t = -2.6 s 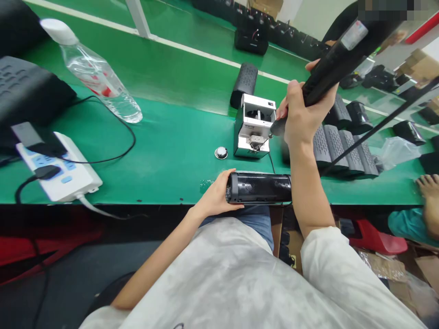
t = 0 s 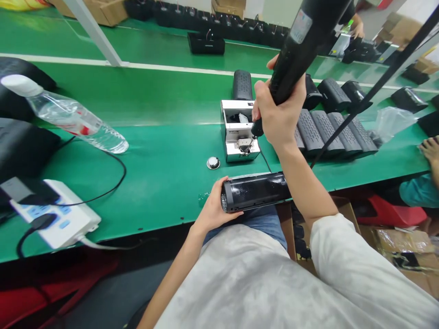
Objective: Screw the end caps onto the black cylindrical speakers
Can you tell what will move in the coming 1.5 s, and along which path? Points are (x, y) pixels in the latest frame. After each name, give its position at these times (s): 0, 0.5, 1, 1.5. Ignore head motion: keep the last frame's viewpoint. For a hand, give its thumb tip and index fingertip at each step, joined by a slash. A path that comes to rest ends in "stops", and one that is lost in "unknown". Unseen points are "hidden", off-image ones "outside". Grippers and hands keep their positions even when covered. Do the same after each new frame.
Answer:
black electric screwdriver: (295, 53) (291, 64) (283, 68) (376, 87)
right hand: (253, 72)/(268, 66) (259, 74)/(274, 68) (254, 75)/(269, 65) (332, 91)/(349, 77)

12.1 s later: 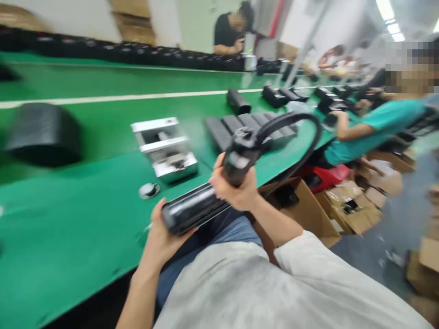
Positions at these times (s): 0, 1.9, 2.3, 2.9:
black electric screwdriver: (238, 160) (282, 149) (268, 150) (268, 151)
left hand: (197, 225)/(167, 197) (198, 230)/(164, 200) (198, 231)/(163, 202) (191, 230)/(165, 206)
right hand: (196, 190)/(213, 176) (261, 143)/(274, 129) (247, 150)/(258, 139) (238, 166)/(249, 159)

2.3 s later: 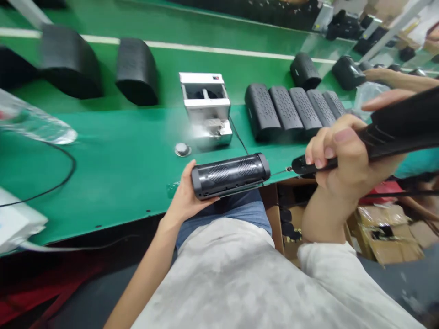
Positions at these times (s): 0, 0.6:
black electric screwdriver: (381, 135) (356, 138)
right hand: (334, 127)/(367, 113) (296, 147)/(316, 142)

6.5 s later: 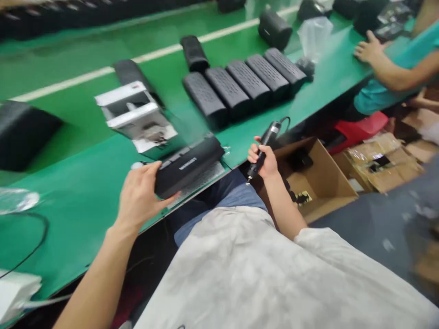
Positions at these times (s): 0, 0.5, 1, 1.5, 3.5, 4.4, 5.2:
black cylindrical speaker: (189, 165) (193, 171) (196, 170) (194, 171) (191, 176) (193, 172) (192, 171)
black electric screwdriver: (263, 149) (292, 130) (204, 91) (23, 9) outside outside outside
left hand: (179, 189)/(162, 161) (192, 192)/(161, 169) (193, 196)/(152, 170) (193, 197)/(157, 171) (188, 195)/(163, 172) (192, 198)/(155, 170) (193, 197)/(156, 170)
right hand: (257, 138)/(255, 138) (285, 124)/(281, 123) unknown

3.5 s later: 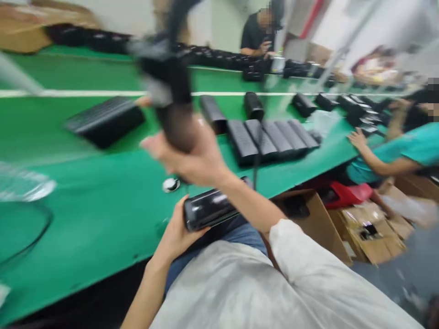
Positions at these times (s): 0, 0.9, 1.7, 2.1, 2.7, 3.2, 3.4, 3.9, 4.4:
black electric screwdriver: (171, 101) (198, 92) (187, 124) (178, 140) (178, 149) (207, 94) (199, 93) (232, 106) (244, 109)
right hand: (135, 120)/(160, 117) (168, 105)/(185, 91) (163, 122)/(169, 109) (152, 165)/(170, 150) (152, 170)/(173, 157) (177, 93)/(199, 87) (170, 95)/(193, 89) (204, 107)/(223, 98) (218, 117)/(235, 106)

